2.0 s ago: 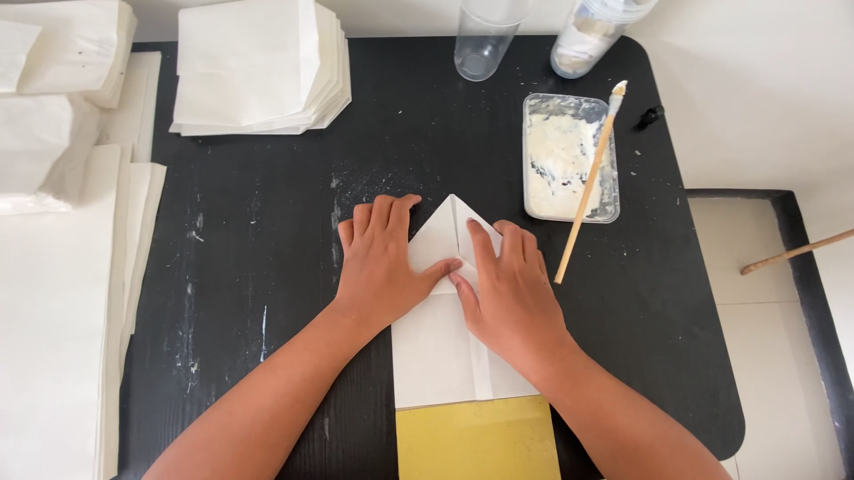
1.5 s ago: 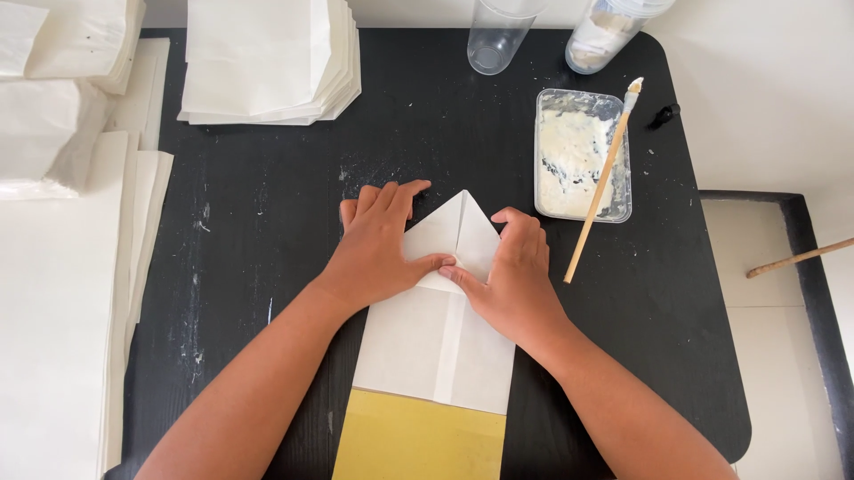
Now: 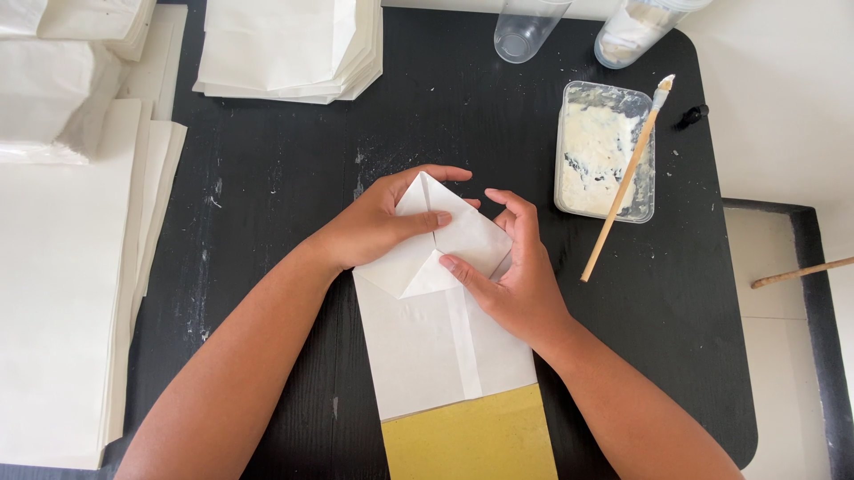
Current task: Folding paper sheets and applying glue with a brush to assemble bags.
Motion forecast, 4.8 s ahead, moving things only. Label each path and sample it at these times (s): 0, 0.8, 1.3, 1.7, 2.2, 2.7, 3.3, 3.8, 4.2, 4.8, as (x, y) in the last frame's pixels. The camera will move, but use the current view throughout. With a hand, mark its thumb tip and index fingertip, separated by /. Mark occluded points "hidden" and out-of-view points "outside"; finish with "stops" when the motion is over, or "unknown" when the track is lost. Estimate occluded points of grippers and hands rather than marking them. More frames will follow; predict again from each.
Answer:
white paper bag: (446, 304) (456, 302) (456, 302) (464, 307) (465, 279) (448, 265) (443, 261) stops
yellow cardboard template: (466, 427) (473, 417) (473, 417) (471, 428) (451, 401) (436, 391) (433, 394) stops
left hand: (451, 217)/(469, 177) (450, 223)/(482, 183) (461, 246)/(470, 170) (467, 245)/(478, 185) (479, 226)/(468, 199) (458, 212)/(439, 183) (431, 176)/(428, 171) (450, 209)/(432, 181) (434, 186)/(429, 174) (444, 210)/(433, 179)
right hand: (446, 261)/(490, 191) (469, 246)/(511, 185) (493, 231)/(518, 181) (481, 231)/(517, 189) (517, 209)/(553, 184) (478, 239)/(483, 180) (470, 250)/(471, 198) (467, 251)/(476, 188) (464, 256)/(456, 217) (467, 254)/(458, 220)

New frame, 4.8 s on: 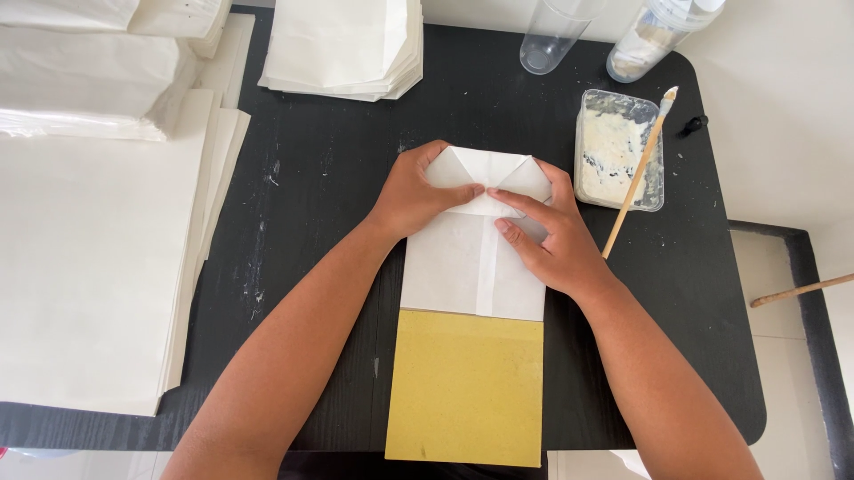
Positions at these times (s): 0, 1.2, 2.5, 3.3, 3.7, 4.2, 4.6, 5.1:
white paper bag: (475, 236) (474, 236) (475, 237) (485, 258) (521, 228) (508, 188) (487, 186) (568, 166)
yellow cardboard template: (470, 345) (469, 346) (468, 347) (466, 374) (454, 337) (380, 239) (366, 221) (385, 194)
left hand: (481, 187)/(470, 162) (478, 173)/(467, 165) (455, 145)/(464, 159) (489, 184)/(488, 171) (498, 229)/(491, 212) (410, 129)/(385, 150) (389, 108)/(364, 156) (367, 105)/(323, 147)
right hand: (501, 225)/(493, 195) (500, 220)/(510, 169) (500, 223)/(515, 167) (533, 199)/(551, 153) (584, 174)/(602, 153) (621, 164)/(613, 176) (592, 176)/(583, 191) (669, 163)/(663, 171)

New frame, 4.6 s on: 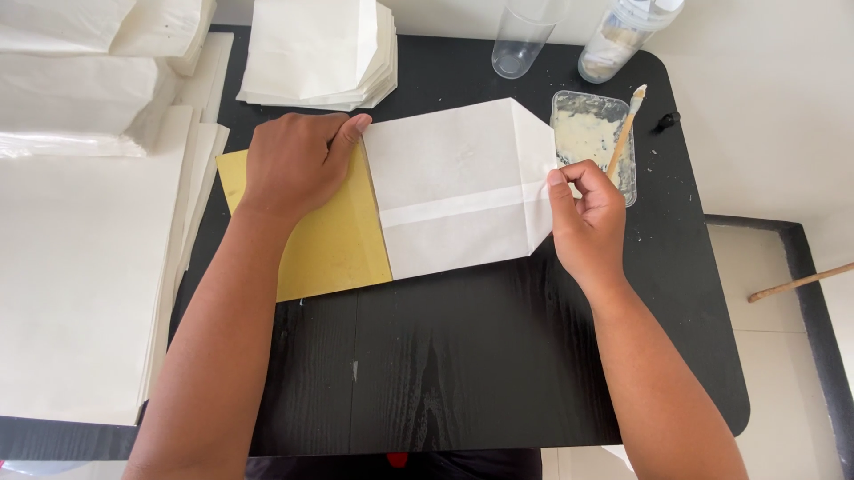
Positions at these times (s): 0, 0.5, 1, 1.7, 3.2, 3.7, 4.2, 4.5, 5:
white paper bag: (460, 188) (538, 166) (688, 114) (401, 158) (309, 51) (314, 47) (316, 43) (314, 45) (313, 50)
yellow cardboard template: (344, 227) (364, 200) (374, 217) (381, 243) (382, 229) (394, 242) (394, 242) (401, 246) (426, 281)
left hand: (359, 116)/(339, 163) (339, 114)/(299, 156) (361, 142)/(323, 176) (474, 202)/(497, 185) (379, 56)/(383, 22) (406, 71)/(389, 28) (378, 39)/(379, 20) (393, 49)/(388, 31) (233, 226)/(227, 158)
right hand: (561, 175)/(553, 189) (634, 159)/(629, 167) (797, 154)/(803, 156) (514, 214)/(522, 163) (454, 274)/(439, 243) (475, 247)/(465, 215) (461, 259)/(462, 206) (468, 253)/(460, 208) (514, 249)/(459, 212)

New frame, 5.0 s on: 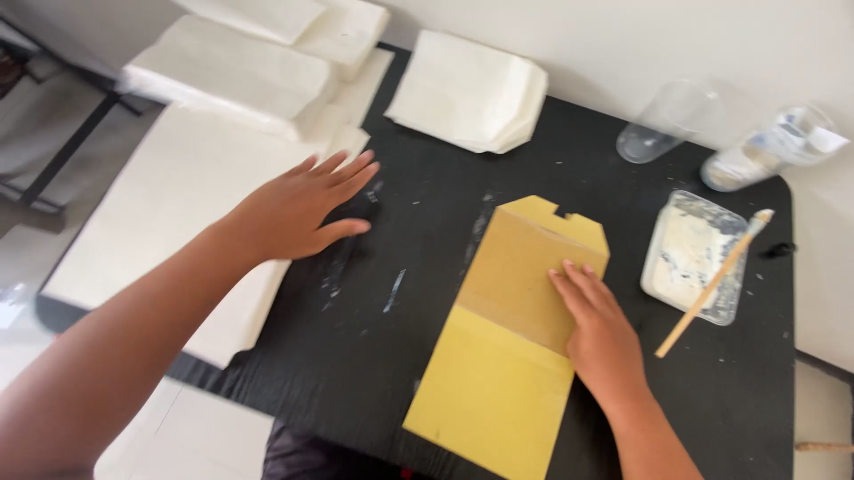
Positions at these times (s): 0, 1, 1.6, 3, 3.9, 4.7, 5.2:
yellow cardboard template: (514, 333) (482, 327) stops
white paper sheet: (180, 207) (192, 212) (182, 208) (146, 216) (136, 253) (291, 207) (442, 204)
left hand: (362, 227)/(375, 168) (149, 301)/(157, 294) (130, 304)/(137, 294) (123, 290)/(131, 292) outside outside/(23, 163) (237, 79)/(259, 88)
right hand: (594, 326)/(551, 273) (228, 304)/(209, 266) (238, 269)/(221, 242) (295, 148)/(283, 111) (172, 302)/(144, 205) (471, 228)/(491, 214) (597, 301)/(647, 224)

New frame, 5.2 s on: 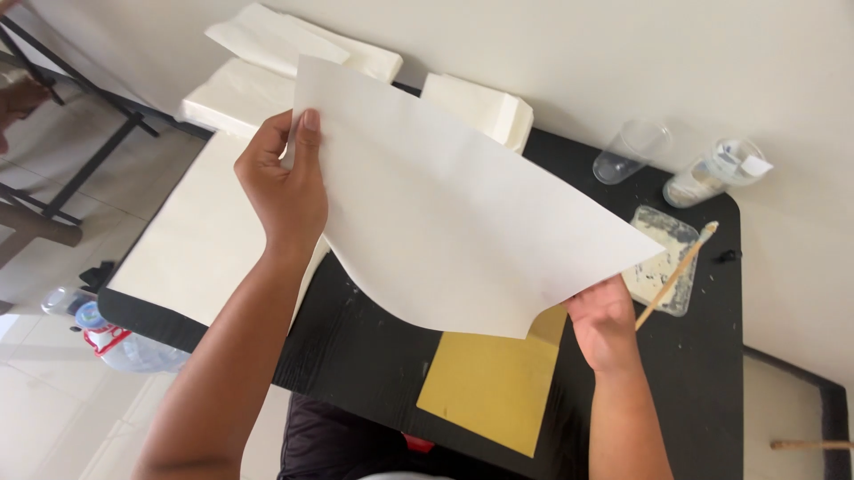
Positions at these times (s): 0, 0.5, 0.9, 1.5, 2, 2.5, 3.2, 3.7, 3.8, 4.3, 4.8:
yellow cardboard template: (496, 367) (496, 367) (496, 367) (513, 333) (471, 333) (467, 277) (474, 283) (480, 299) stops
white paper sheet: (447, 207) (495, 224) (579, 197) (656, 192) (591, 187) (548, 251) (482, 242) (493, 233) stops
left hand: (304, 115)/(316, 120) (385, 125)/(391, 130) (417, 158)/(430, 165) (511, 230)/(510, 234) (461, 234)/(466, 233) (459, 172)/(462, 168) (465, 188)/(472, 184) (477, 206)/(480, 201) (472, 203)/(484, 184) (447, 203)/(478, 203) (483, 225)/(487, 194)
right hand: (569, 279)/(607, 221) (576, 267)/(578, 264) (648, 271)/(656, 262) (705, 282)/(712, 277) (649, 242)/(656, 243) (574, 253)/(587, 242) (541, 265)/(548, 241) (550, 258)/(553, 236) (551, 259)/(554, 236) (555, 258)/(557, 236) (554, 259)/(565, 235)

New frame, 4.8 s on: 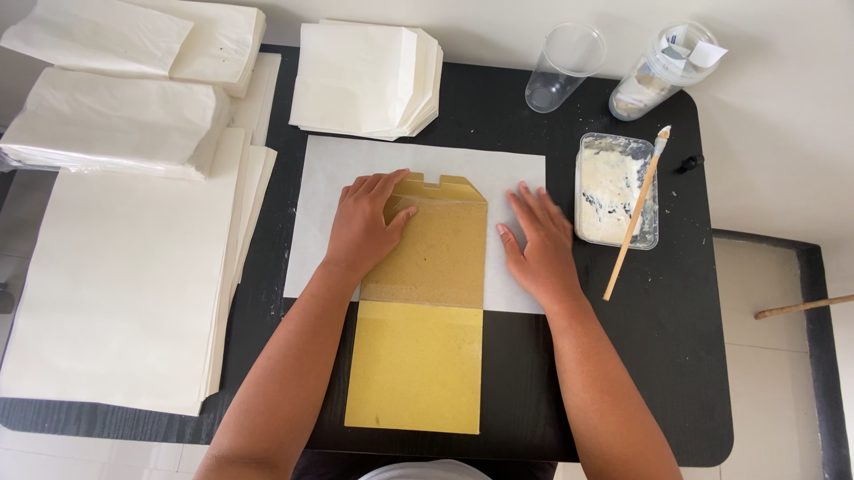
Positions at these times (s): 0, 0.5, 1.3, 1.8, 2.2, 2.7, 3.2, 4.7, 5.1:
white paper sheet: (418, 223) (418, 223) (418, 223) (418, 223) (418, 223) (418, 223) (418, 223) (375, 222) (369, 220)
left hand: (409, 209)/(405, 172) (410, 194)/(405, 194) (410, 187)/(412, 191) (413, 190)/(418, 195) (412, 190)/(417, 195) (418, 198)/(417, 189) (466, 242)/(459, 198) (465, 244)/(455, 199) (439, 223)/(457, 192)
right hand: (498, 227)/(506, 195) (494, 227)/(506, 195) (499, 224)/(504, 197) (505, 222)/(503, 197) (504, 222)/(504, 197) (504, 223)/(504, 197) (503, 224)/(526, 189) (493, 220)/(500, 231) (450, 226)/(458, 235)

